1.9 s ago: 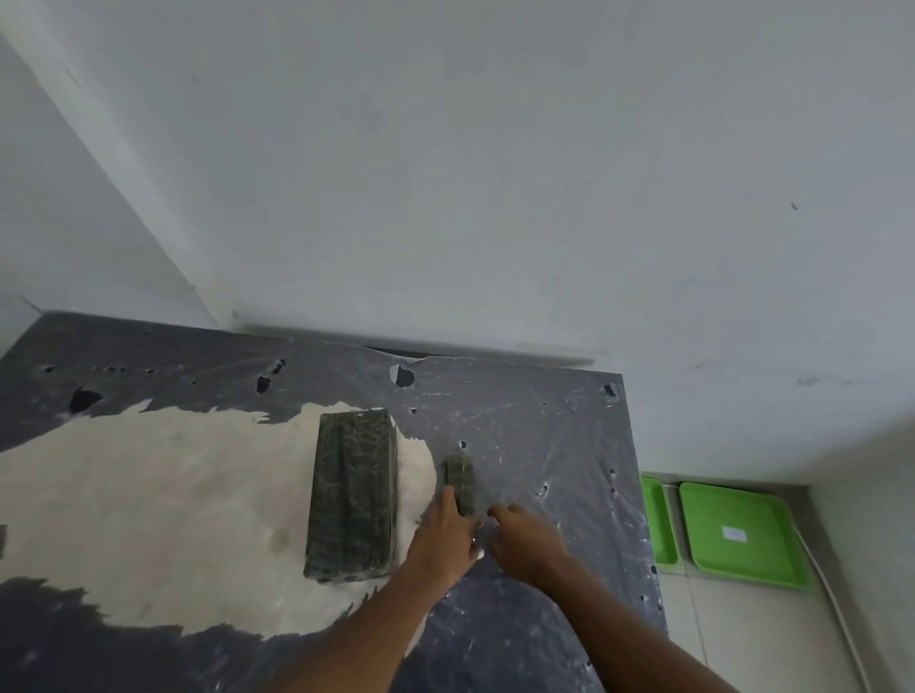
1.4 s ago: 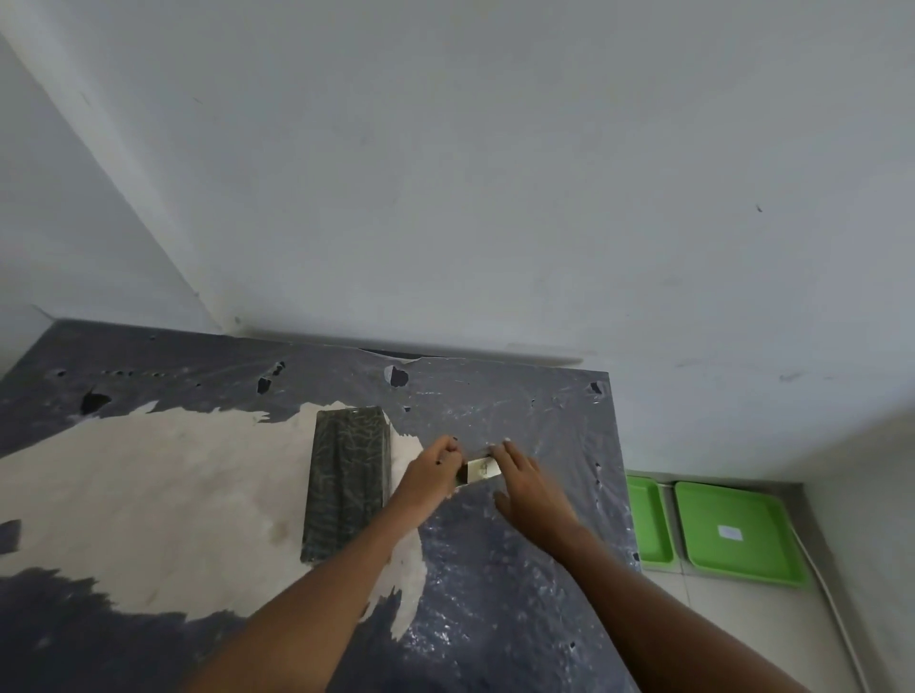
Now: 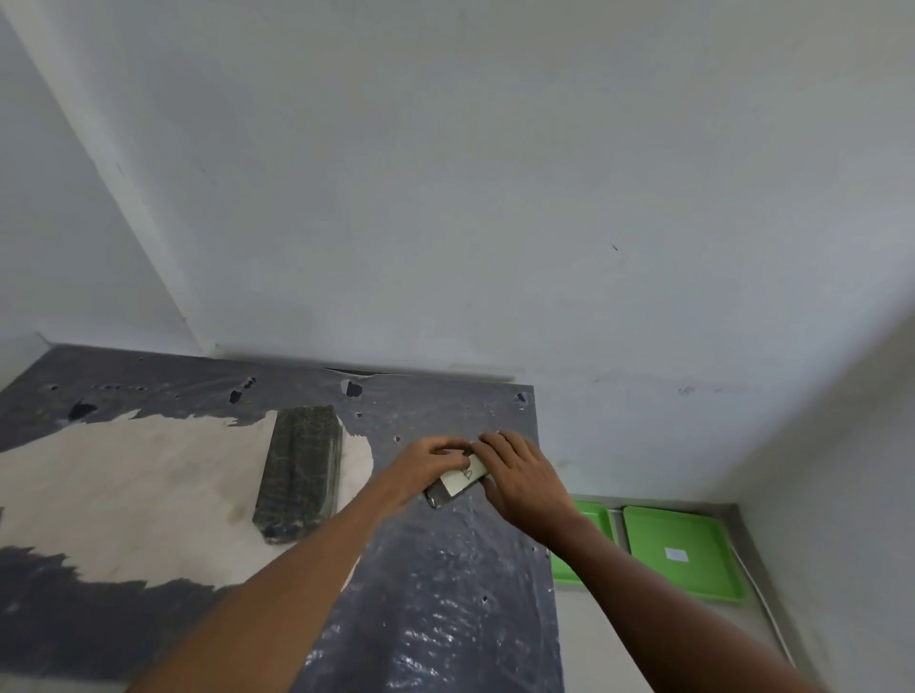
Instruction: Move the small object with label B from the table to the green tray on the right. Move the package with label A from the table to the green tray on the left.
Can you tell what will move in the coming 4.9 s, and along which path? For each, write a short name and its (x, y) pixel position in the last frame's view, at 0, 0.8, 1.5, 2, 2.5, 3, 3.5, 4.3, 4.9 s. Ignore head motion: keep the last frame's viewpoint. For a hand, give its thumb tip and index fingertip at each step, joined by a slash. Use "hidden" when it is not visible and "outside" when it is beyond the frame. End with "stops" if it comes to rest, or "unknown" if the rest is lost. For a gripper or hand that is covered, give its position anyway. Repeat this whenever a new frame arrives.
small black bar with label B: (462, 477) (606, 580) (849, 626) (870, 602) (726, 586) (688, 571) (667, 534) (659, 535) (659, 535)
left hand: (467, 459)/(473, 446) (579, 564)/(580, 552) (814, 611)/(805, 600) (807, 607)/(794, 580) (688, 588)/(684, 573) (655, 576)/(653, 565) (640, 553)/(635, 537) (648, 555)/(643, 540) (686, 551)/(681, 525)
right hand: (483, 482)/(474, 444) (629, 608)/(626, 567) (862, 654)/(843, 610) (882, 621)/(862, 591) (731, 595)/(722, 577) (693, 579)/(688, 565) (674, 543)/(668, 532) (698, 564)/(693, 544) (735, 557)/(738, 531)

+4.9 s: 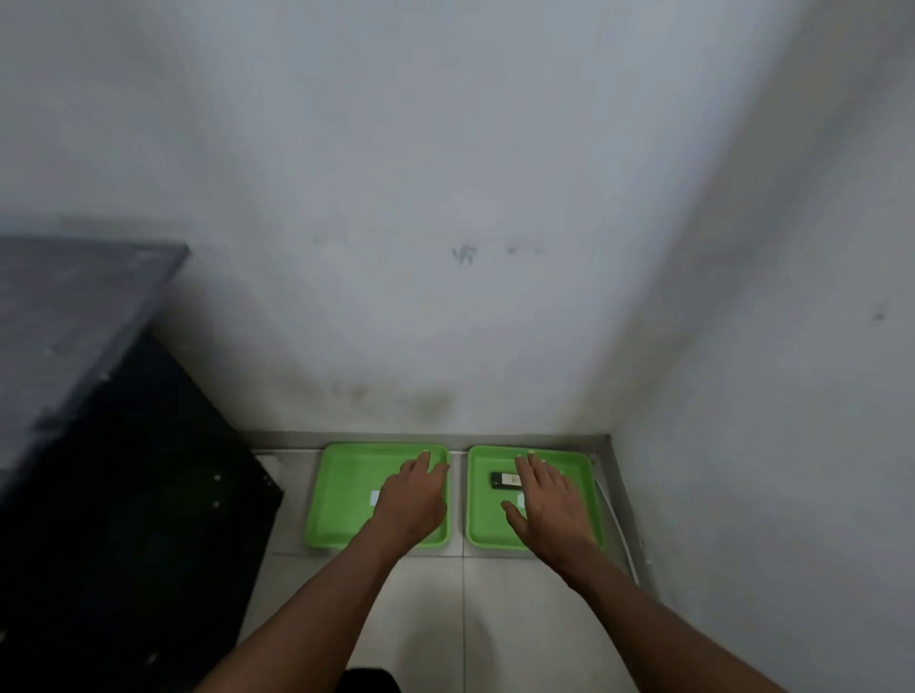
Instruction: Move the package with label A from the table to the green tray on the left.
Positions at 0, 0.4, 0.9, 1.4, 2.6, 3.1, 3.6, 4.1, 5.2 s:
left hand: (428, 496)/(439, 458) (284, 392)/(308, 327) outside outside outside outside outside outside outside
right hand: (505, 501)/(520, 460) (450, 379)/(479, 290) outside outside outside outside outside outside outside

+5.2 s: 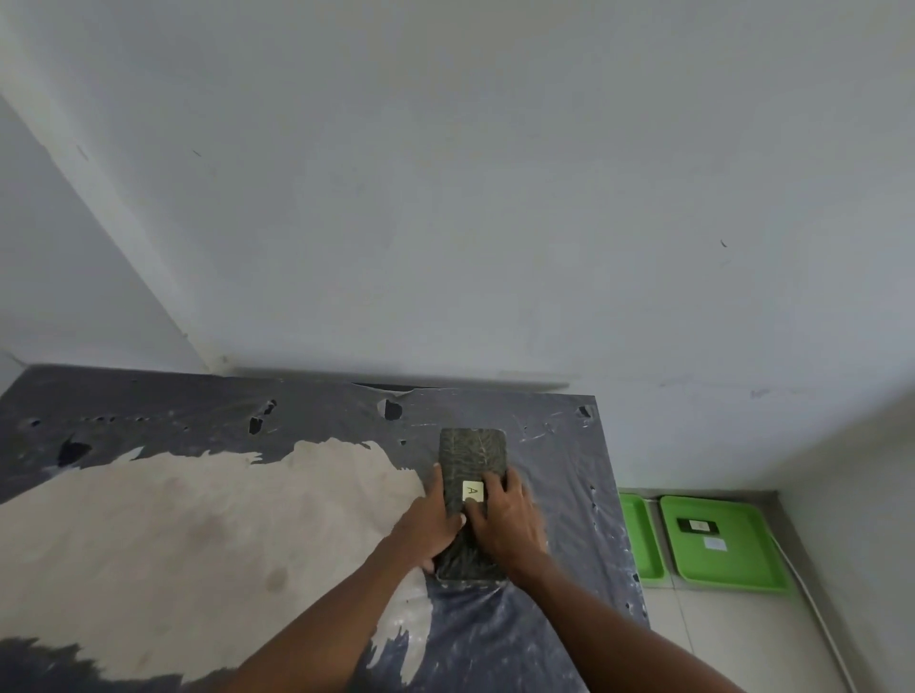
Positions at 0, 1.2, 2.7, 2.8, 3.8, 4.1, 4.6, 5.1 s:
black plastic-wrapped package with label A: (472, 503) (512, 524) outside (903, 689) (673, 582) (646, 568) (618, 524) (604, 512)
left hand: (468, 508)/(436, 461) (485, 576)/(477, 478) outside/(786, 607) outside/(797, 608) (656, 605)/(645, 549) (629, 593)/(623, 541) (606, 544)/(598, 501) (591, 528)/(594, 496)
right hand: (469, 498)/(486, 476) (548, 570)/(542, 477) outside outside (699, 611)/(703, 566) (670, 599)/(678, 560) (639, 589)/(635, 563) (634, 605)/(632, 576)

